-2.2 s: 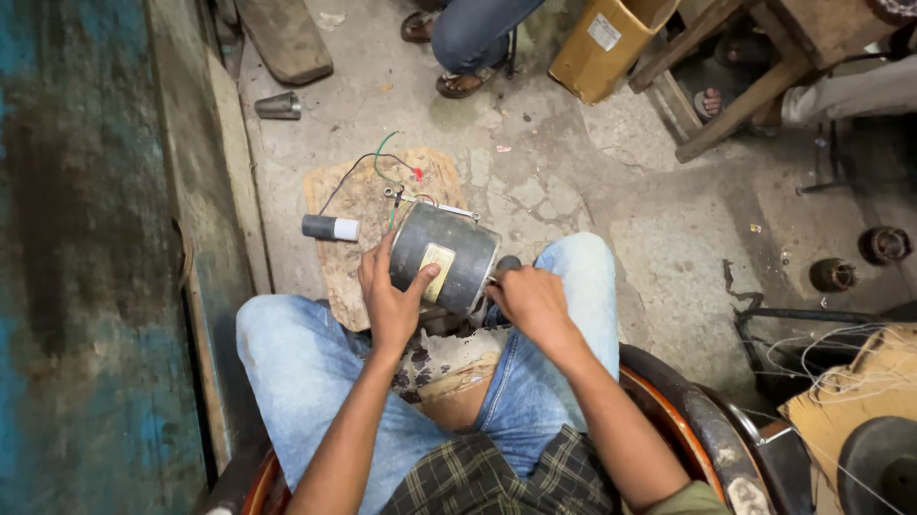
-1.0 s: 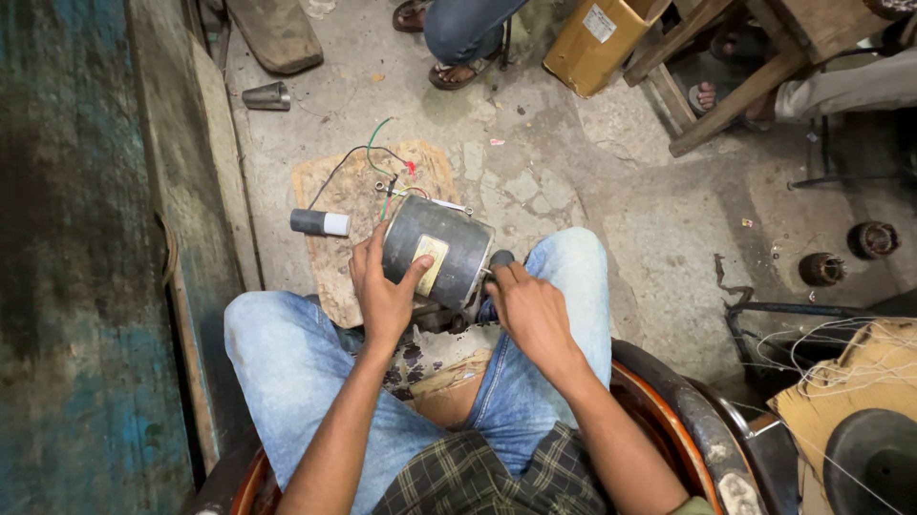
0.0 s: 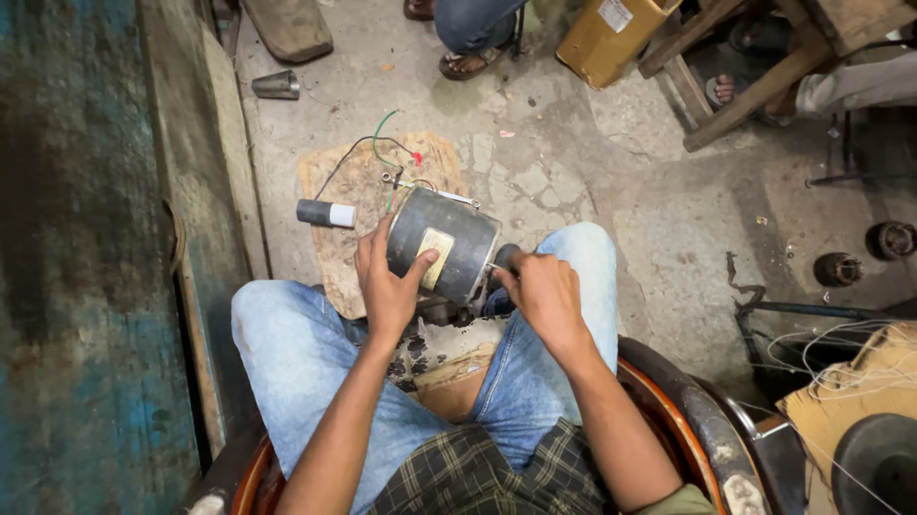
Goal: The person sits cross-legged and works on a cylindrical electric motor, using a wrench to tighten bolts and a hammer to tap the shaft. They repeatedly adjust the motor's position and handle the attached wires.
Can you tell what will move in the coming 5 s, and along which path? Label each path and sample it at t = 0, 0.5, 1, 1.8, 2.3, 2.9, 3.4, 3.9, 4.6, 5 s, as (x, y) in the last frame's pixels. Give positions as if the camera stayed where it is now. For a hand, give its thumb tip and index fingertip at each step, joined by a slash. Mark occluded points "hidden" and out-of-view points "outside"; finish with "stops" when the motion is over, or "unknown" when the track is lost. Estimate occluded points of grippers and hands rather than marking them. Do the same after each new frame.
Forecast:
grey cylindrical electric motor: (443, 245) (444, 242) (443, 241) (442, 241) (441, 242) (448, 243) (443, 258) (435, 264) (431, 272) (425, 284)
left hand: (435, 254)/(388, 216) (436, 252)/(390, 213) (436, 255)/(389, 216) (435, 254)/(388, 215) (433, 256)/(388, 216) (436, 255)/(387, 218) (427, 270)/(385, 245) (426, 273)/(386, 247) (433, 275)/(391, 241) (437, 273)/(396, 243)
right hand: (497, 271)/(511, 270) (492, 268)/(503, 268) (504, 272)/(507, 265) (501, 272)/(500, 272) (599, 231)/(570, 218) (574, 218)/(564, 175) (520, 207)/(498, 209) (509, 254)/(507, 263) (543, 214)/(490, 190) (284, 202)/(281, 179)

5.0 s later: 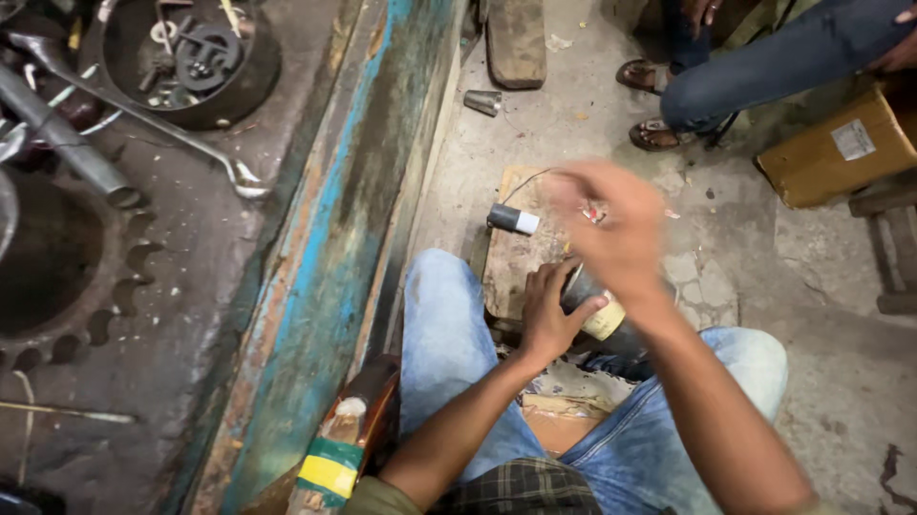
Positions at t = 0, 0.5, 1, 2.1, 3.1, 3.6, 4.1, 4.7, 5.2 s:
grey cylindrical electric motor: (602, 309) (629, 290) hidden (592, 324) (606, 285) (606, 285) (606, 285) (593, 275) (588, 286)
metal-handled claw hammer: (50, 126) outside outside (380, 70) (568, 259) (570, 307) (735, 351) (707, 415) (772, 390)
left hand: (599, 304)/(573, 264) (588, 315)/(572, 284) (590, 314)/(576, 284) (596, 308)/(575, 271) (431, 73)/(445, 51) unknown
right hand: (555, 197)/(559, 179) (70, 156)/(63, 88) outside/(37, 59) (361, 91)/(365, 119) (579, 345)/(587, 315) (570, 339)/(569, 300) (681, 392)/(664, 361) (683, 415)/(650, 405) (738, 370)/(714, 358)

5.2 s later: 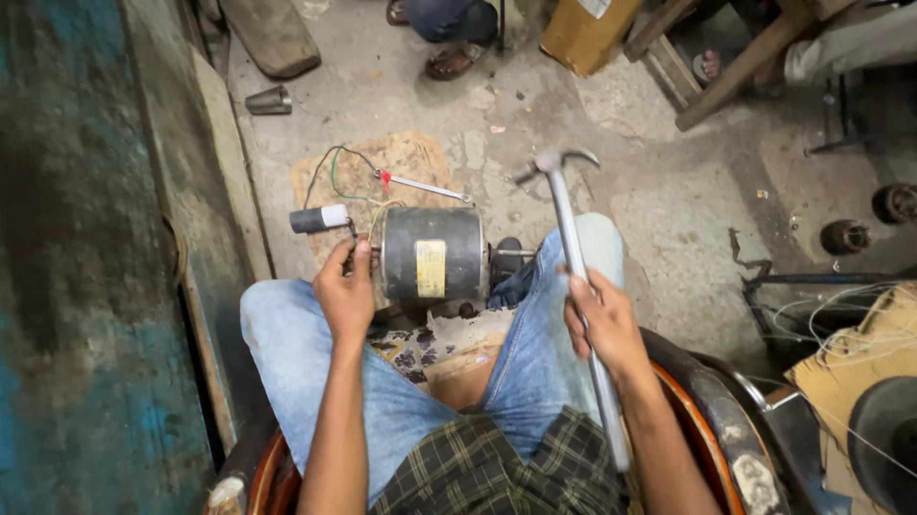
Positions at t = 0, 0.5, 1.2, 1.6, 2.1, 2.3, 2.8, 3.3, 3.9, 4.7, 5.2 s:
metal-handled claw hammer: (582, 293) (461, 172) (438, 185) stops
left hand: (364, 241)/(359, 237) (333, 254)/(328, 249) (369, 249)/(370, 235) (369, 254)/(373, 251) (366, 246)/(374, 265) (371, 246)/(380, 260) (366, 244)/(377, 264) (362, 240)/(374, 268) (371, 244)/(373, 249) (373, 238)/(379, 243) (396, 239)/(375, 229)
right hand: (570, 274)/(554, 269) (460, 189)/(446, 163) (499, 233)/(498, 252) (492, 253)/(490, 256) (494, 255)/(491, 252) (498, 248)/(493, 254) (496, 250)/(494, 249) (493, 252)/(493, 248) (497, 249)/(494, 250) (490, 250)/(492, 243) (486, 249)/(485, 245)

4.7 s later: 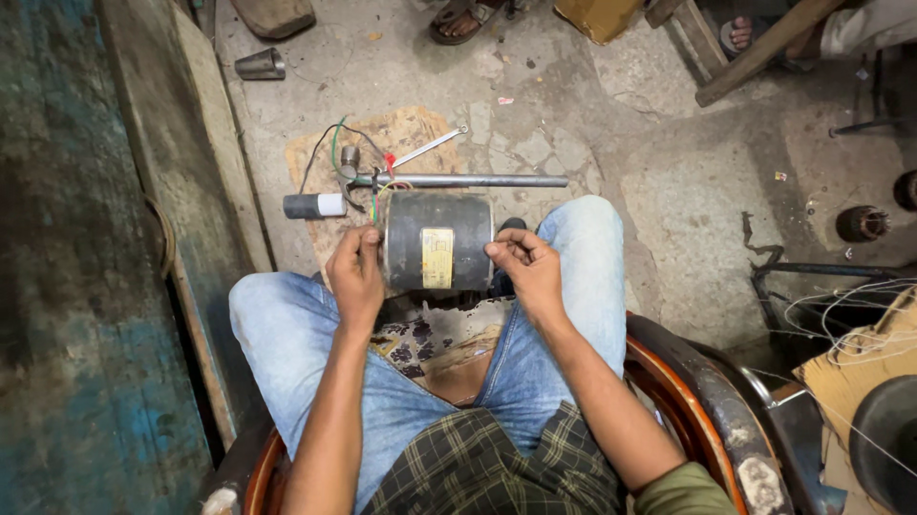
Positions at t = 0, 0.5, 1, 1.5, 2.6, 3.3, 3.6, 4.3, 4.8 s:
left hand: (371, 231)/(378, 235) (395, 234)/(374, 222) (365, 236)/(371, 232) (374, 233)/(374, 236) stops
right hand: (493, 246)/(496, 238) (489, 245)/(488, 240) (498, 248)/(496, 242) (511, 252)/(502, 243) (515, 259)/(512, 244) (503, 254)/(503, 255) (514, 257)/(512, 250) (517, 254)/(509, 241) (505, 252)/(509, 243)

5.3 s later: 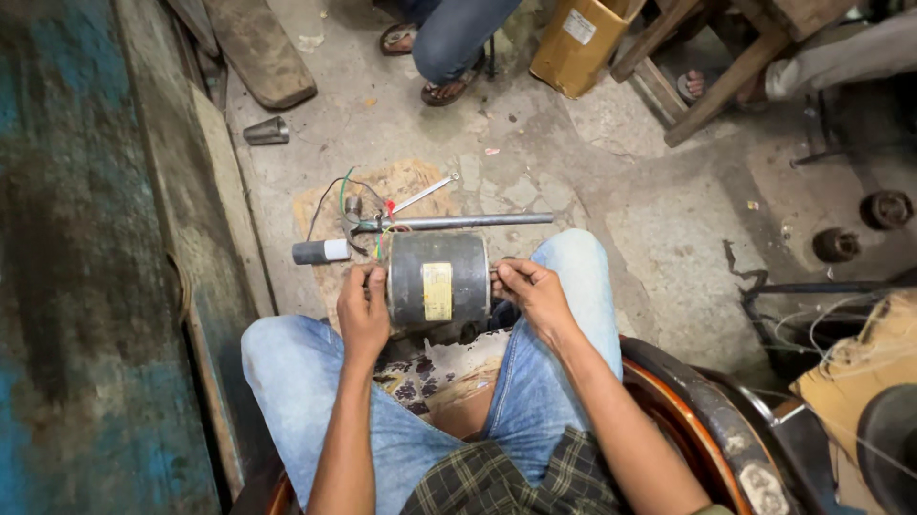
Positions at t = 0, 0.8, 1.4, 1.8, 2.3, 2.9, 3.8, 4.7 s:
long thin metal bolt: (383, 270) (375, 271) (380, 270) (370, 269) (370, 267) (344, 268) (397, 313) (404, 321)
left hand: (379, 270)/(382, 273) (367, 272)/(376, 266) (413, 279)/(384, 256) (369, 273)/(371, 270) (356, 268)/(365, 267) (336, 264)/(340, 262) (354, 315)/(355, 308) (373, 317)/(368, 310)
right hand: (505, 268)/(496, 266) (496, 269)/(489, 271) (492, 271)/(491, 266) (501, 267)/(497, 259) (491, 271)/(488, 264) (497, 272)/(496, 262) (446, 316)/(444, 302) (454, 332)/(465, 320)

